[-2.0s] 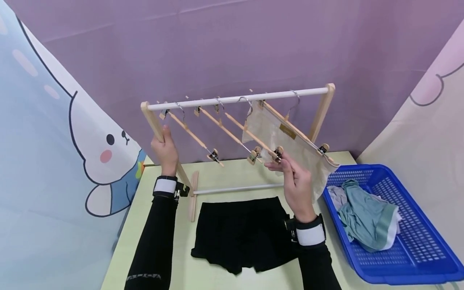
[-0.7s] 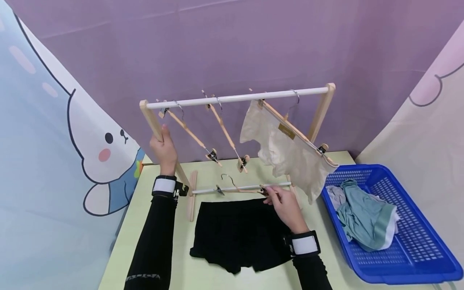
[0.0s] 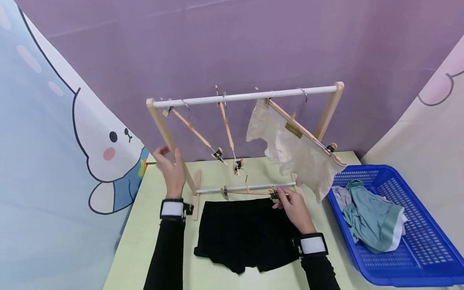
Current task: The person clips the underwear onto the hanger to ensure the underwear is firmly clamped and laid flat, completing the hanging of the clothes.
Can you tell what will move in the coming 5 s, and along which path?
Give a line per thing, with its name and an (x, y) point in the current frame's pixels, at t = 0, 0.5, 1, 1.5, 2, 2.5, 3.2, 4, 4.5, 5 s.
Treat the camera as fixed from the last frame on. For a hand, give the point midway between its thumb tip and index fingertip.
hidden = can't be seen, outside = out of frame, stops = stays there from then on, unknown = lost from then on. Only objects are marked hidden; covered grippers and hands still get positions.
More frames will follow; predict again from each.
wooden clip hanger: (249, 193) (249, 192) (247, 197) (244, 199) (243, 200) (245, 203) (240, 202) stops
black underwear: (246, 234) (246, 234) (250, 235) (251, 246) (251, 247) (251, 246) (257, 247) stops
left hand: (171, 148) (220, 202) (259, 240) (260, 252) (260, 254) (260, 253) (271, 193) stops
right hand: (274, 190) (276, 188) (272, 193) (267, 198) (267, 200) (269, 196) (276, 192) (278, 193) (277, 207) (280, 212)

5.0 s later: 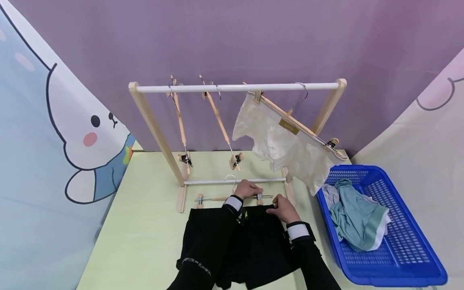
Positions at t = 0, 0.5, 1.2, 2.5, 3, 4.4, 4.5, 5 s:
wooden clip hanger: (226, 198) (223, 199) (222, 200) (218, 202) (218, 201) (238, 196) stops
right hand: (269, 208) (264, 207) (266, 206) (264, 199) stops

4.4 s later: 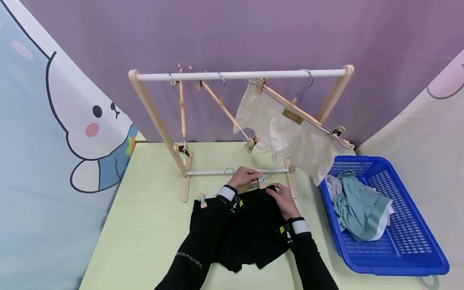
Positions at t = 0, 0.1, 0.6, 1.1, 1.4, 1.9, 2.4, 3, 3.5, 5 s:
left hand: (261, 175) (261, 175) (260, 174) (260, 176) (261, 177) (250, 173) (221, 181) (200, 198) (205, 203) (209, 209)
right hand: (265, 189) (265, 188) (265, 189) (266, 184) (266, 186) (270, 188) (272, 190) (273, 190) (273, 190) (205, 201)

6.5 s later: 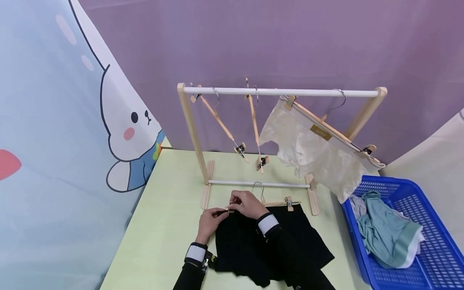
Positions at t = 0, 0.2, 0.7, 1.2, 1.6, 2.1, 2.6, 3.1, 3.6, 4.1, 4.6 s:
wooden clip hanger: (265, 205) (265, 204) (264, 205) (264, 205) (264, 205) (264, 205) (254, 207) (261, 207) stops
right hand: (228, 205) (228, 206) (228, 208) (228, 207) (229, 207) (233, 203) (255, 200) (287, 203) (293, 209) (291, 213) (292, 213)

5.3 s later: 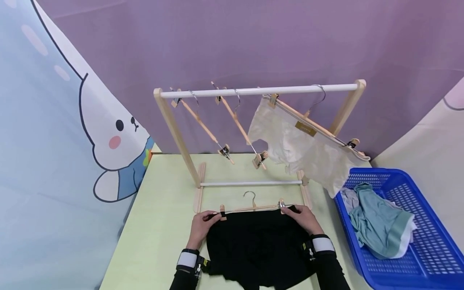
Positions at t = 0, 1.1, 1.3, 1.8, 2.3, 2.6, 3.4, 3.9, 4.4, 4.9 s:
wooden clip hanger: (254, 209) (252, 207) (253, 206) (254, 206) (256, 206) (257, 206) (260, 211) (260, 211) (263, 207) (271, 197)
black underwear: (257, 246) (255, 246) (255, 245) (256, 244) (257, 245) (258, 245) (260, 249) (260, 249) (262, 246) (269, 232)
left hand: (219, 215) (217, 213) (215, 209) (185, 172) (184, 147) (190, 149) (190, 152) stops
right hand: (285, 214) (277, 208) (278, 207) (278, 208) (281, 211) (284, 211) (283, 212) (282, 208) (284, 206) (292, 200)

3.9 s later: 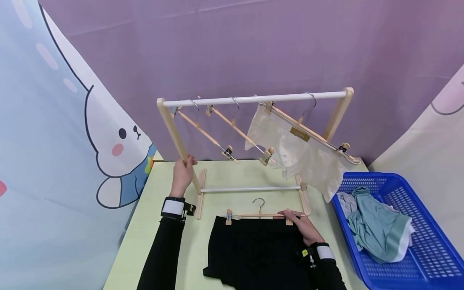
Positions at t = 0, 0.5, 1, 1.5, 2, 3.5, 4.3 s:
wooden clip hanger: (260, 215) (262, 211) (270, 201) (277, 188) (278, 174) (275, 131) (263, 130)
black underwear: (260, 253) (261, 250) (268, 235) (277, 214) (283, 197) (277, 157) (268, 154)
right hand: (281, 212) (283, 210) (290, 204) (297, 197) (301, 191) (297, 153) (282, 146)

